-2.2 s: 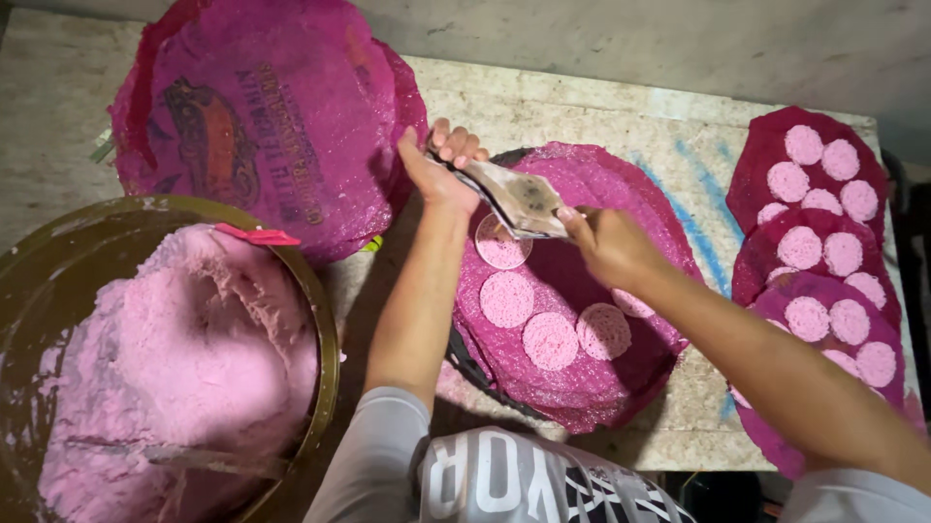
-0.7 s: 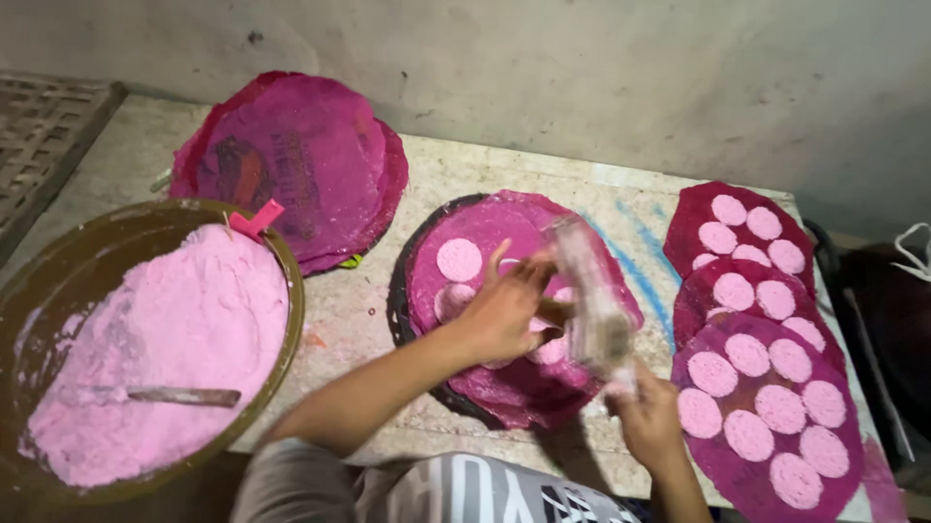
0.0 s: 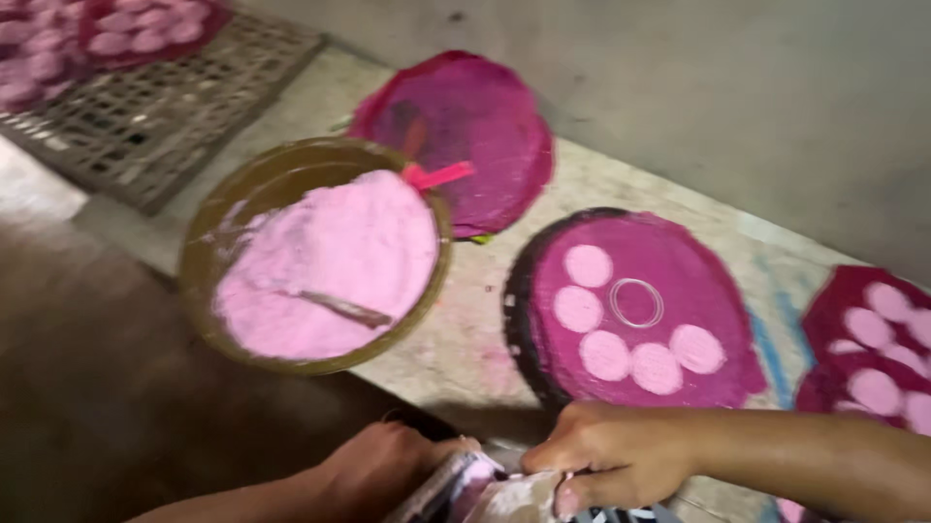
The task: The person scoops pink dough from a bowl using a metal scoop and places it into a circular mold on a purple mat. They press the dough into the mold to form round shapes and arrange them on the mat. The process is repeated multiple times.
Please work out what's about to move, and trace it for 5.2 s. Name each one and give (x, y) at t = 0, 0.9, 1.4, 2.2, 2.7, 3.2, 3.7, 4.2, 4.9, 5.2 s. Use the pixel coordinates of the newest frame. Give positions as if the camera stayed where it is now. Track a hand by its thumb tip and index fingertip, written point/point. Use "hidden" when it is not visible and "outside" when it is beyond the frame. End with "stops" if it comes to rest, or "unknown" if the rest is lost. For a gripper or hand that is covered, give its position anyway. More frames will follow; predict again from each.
dough press body with brass barrel: (454, 491) (137, 294) (161, 289) (171, 287) (227, 291) (219, 294) (208, 295) (189, 302) (196, 306) (168, 301)
wooden press plunger with white piston: (516, 501) (137, 210) (163, 213) (233, 208) (274, 230) (265, 226) (265, 224) (236, 228) (250, 236) (223, 210)
long metal dough spatula: (342, 307) (306, 302) (283, 264) (322, 270) (281, 275) (273, 274) (221, 260) (252, 266) (223, 287) (229, 256)
left hand: (427, 482)/(465, 459) (178, 286)/(170, 278) (194, 267)/(169, 248) (220, 280)/(188, 228) (252, 287)/(250, 262) (241, 284)/(248, 260) (254, 292)/(249, 265) (229, 284)/(233, 263) (232, 297)/(226, 262) (196, 280)/(179, 233)
right hand: (566, 510)/(575, 489) (329, 332)/(326, 301) (304, 270)/(294, 254) (350, 285)/(330, 274) (320, 294)/(290, 272) (314, 297)/(283, 273) (266, 263)/(251, 235) (322, 282)/(280, 244) (263, 300)/(235, 276) (300, 270)/(278, 252)

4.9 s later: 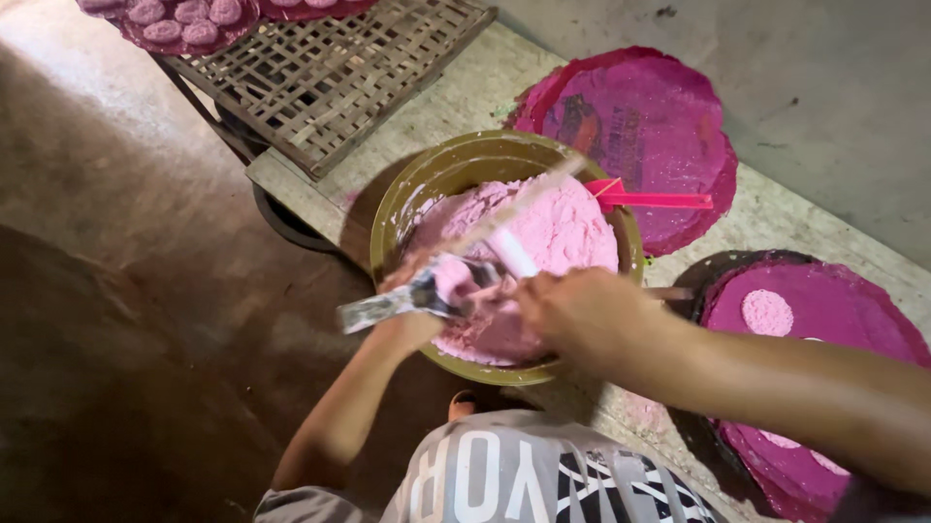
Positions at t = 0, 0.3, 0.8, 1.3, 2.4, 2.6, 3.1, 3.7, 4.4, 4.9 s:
dough press body with brass barrel: (432, 291) (407, 281) (384, 250) (391, 248) (502, 303) (564, 346) (734, 452) outside (875, 431) (924, 373)
wooden press plunger with white piston: (492, 228) (470, 197) (419, 179) (404, 149) (577, 204) (718, 310) (820, 480) outside outside outside
long metal dough spatula: (512, 291) (534, 263) (540, 263) (521, 281) (560, 310) stops
white ring mold: (828, 365) (828, 365) (828, 365) (828, 365) (828, 365) (828, 365) (828, 365) (828, 365) (868, 365) (873, 339)
left hand: (465, 287)/(463, 251) (430, 263)/(429, 216) (426, 239)/(416, 219) (424, 236)/(411, 198) (504, 331)/(520, 319) (587, 388)/(603, 351) (783, 512)/(812, 470) (768, 273)/(752, 238) (904, 359)/(910, 346) (885, 258)/(909, 248)
right hand: (553, 311)/(519, 280) (621, 292)/(583, 265) (611, 304)/(572, 264) (548, 312)/(521, 292) (642, 269)/(644, 197) (754, 280)/(686, 209) (816, 506)/(848, 437) outside outside outside

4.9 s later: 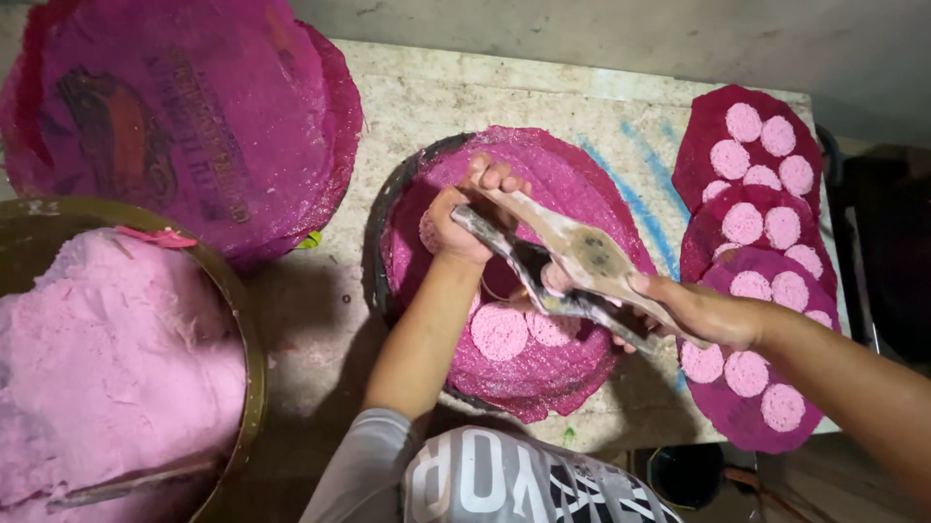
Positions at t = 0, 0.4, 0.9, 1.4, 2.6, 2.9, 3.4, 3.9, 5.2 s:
dough press body with brass barrel: (541, 288) (499, 271) (503, 251) (513, 265) (684, 292) (726, 310) (713, 299) (585, 254) (564, 221)
wooden press plunger with white piston: (585, 254) (534, 247) (535, 233) (548, 240) (743, 306) (789, 328) (772, 321) (617, 222) (595, 205)
white ring mold: (503, 279) (503, 279) (503, 279) (503, 279) (516, 287) (514, 284) (544, 241) (517, 231) (517, 231)
left hand: (462, 194)/(477, 171) (409, 170)/(429, 170) (417, 150)/(441, 156) (426, 161)/(451, 164) (528, 305)/(509, 223) (522, 323)/(514, 242) (555, 268)/(546, 195) (496, 127)/(533, 154) (502, 129)/(512, 149)
right hand: (636, 278)/(609, 315) (580, 266)/(577, 311) (572, 260)/(583, 293) (580, 260)/(585, 304) (748, 366)/(678, 317) (777, 396)/(708, 339) (768, 385)/(696, 338) (654, 237)/(640, 294) (626, 221)/(638, 260)

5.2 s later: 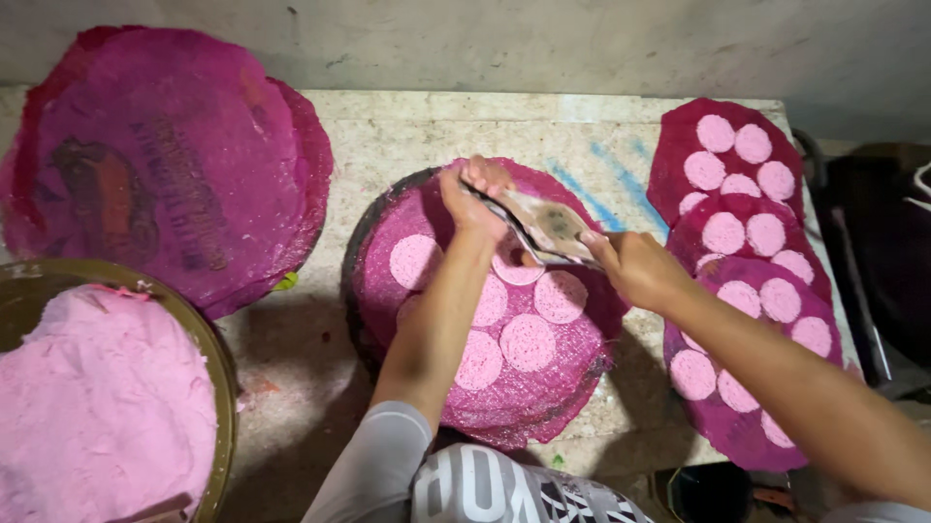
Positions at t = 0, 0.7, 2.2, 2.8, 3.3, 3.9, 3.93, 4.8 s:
dough press body with brass barrel: (527, 243) (512, 238) outside outside outside outside outside outside
wooden press plunger with white piston: (554, 224) (547, 231) outside outside outside outside outside outside
long metal dough spatula: (157, 510) (157, 510) (157, 510) (157, 510) (157, 510) (42, 459) (35, 446) outside
left hand: (457, 160)/(468, 177) (479, 183)/(494, 188) outside outside outside outside outside outside
right hand: (585, 237)/(604, 274) (588, 267)/(573, 276) outside/(616, 522) outside outside (47, 492)/(35, 476) (47, 480)/(34, 466) outside

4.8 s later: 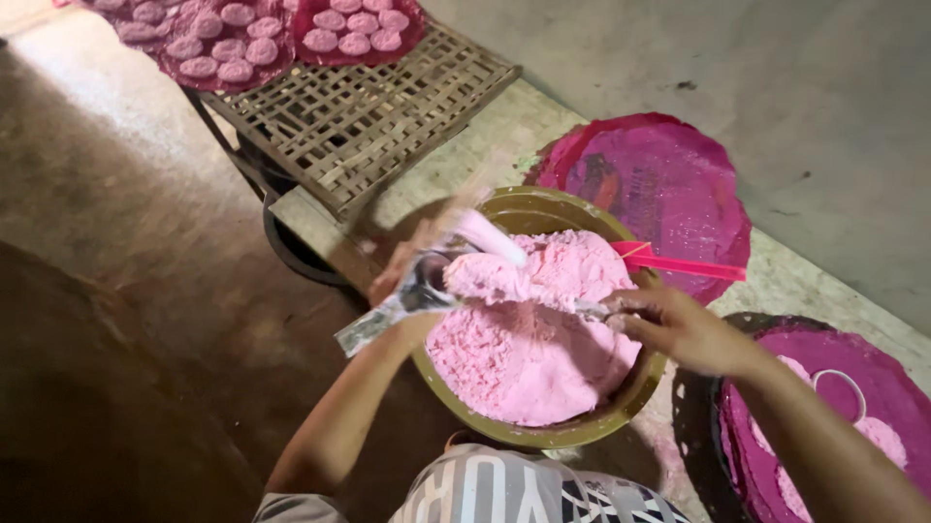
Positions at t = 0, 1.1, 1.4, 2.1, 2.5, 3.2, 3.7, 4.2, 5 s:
dough press body with brass barrel: (425, 282) (440, 300) (468, 308) (460, 311) (462, 303) (416, 271) (436, 253) (402, 260) outside
wooden press plunger with white piston: (458, 215) (480, 243) (522, 260) (507, 258) (519, 238) (440, 190) (435, 178) (422, 176) outside
long metal dough spatula: (585, 308) (591, 321) (538, 315) (550, 327) (555, 303) (509, 335) (517, 341) (540, 344) (531, 359)
left hand: (468, 290)/(453, 230) (472, 309)/(471, 291) (491, 321)/(495, 281) (479, 317)/(475, 277) (490, 313)/(487, 258) (439, 275)/(422, 231) (453, 258)/(440, 219) (440, 274)/(434, 254) outside
right hand: (612, 323)/(592, 314) (663, 361)/(626, 320) (593, 345)/(569, 311) (590, 360)/(568, 326) (618, 327)/(589, 303) (540, 369)/(520, 337) (552, 371)/(525, 337) (588, 382)/(570, 330) outside

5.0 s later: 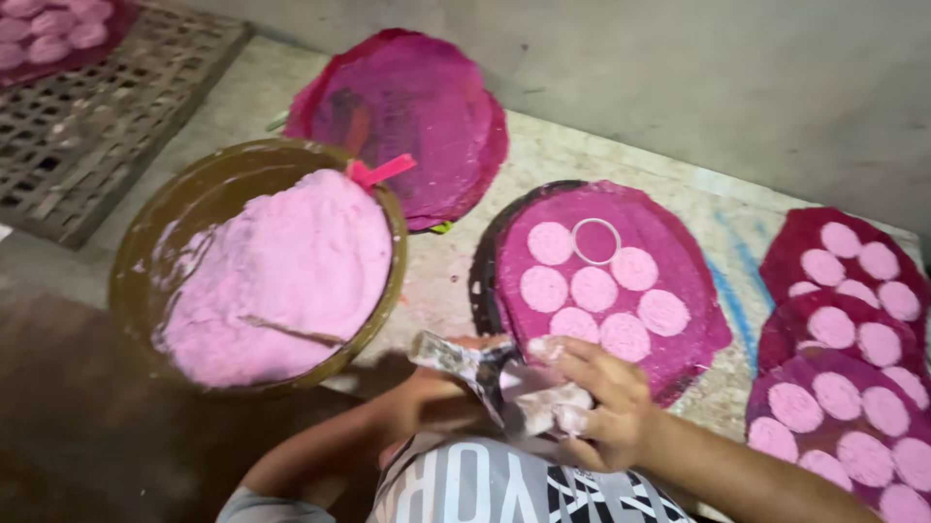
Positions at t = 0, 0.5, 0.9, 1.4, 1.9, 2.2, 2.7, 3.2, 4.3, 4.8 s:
dough press body with brass barrel: (495, 378) (602, 300) (725, 299) (683, 281) (583, 286) (585, 262) (565, 254) (551, 240) (564, 242) (682, 271)
wooden press plunger with white piston: (550, 402) (667, 318) (785, 324) (744, 294) (632, 266) (623, 238) (588, 236) (581, 232) (602, 244) (722, 284)
white ring mold: (595, 240) (595, 240) (595, 240) (595, 240) (595, 240) (595, 240) (595, 240) (595, 240) (595, 240) (560, 276)
round black tray with purple mat: (599, 293) (599, 293) (583, 304) (600, 288) (597, 255) stops
left hand: (491, 406)/(518, 386) (587, 338)/(610, 306) (506, 219)/(510, 209) (515, 349)/(477, 309) (514, 196)/(560, 171) (525, 189)/(535, 174) (491, 185)/(505, 185) (485, 163)/(505, 170) (524, 186)/(530, 187) (555, 310)/(559, 248)
right hand: (556, 420)/(555, 398) (692, 402)/(639, 352) (783, 391)/(720, 371) (760, 356)/(679, 330) (668, 297)/(635, 345) (660, 256)/(641, 305) (620, 247)/(626, 308) (606, 251)/(606, 277) (634, 270)/(606, 273) (725, 331)/(687, 300)

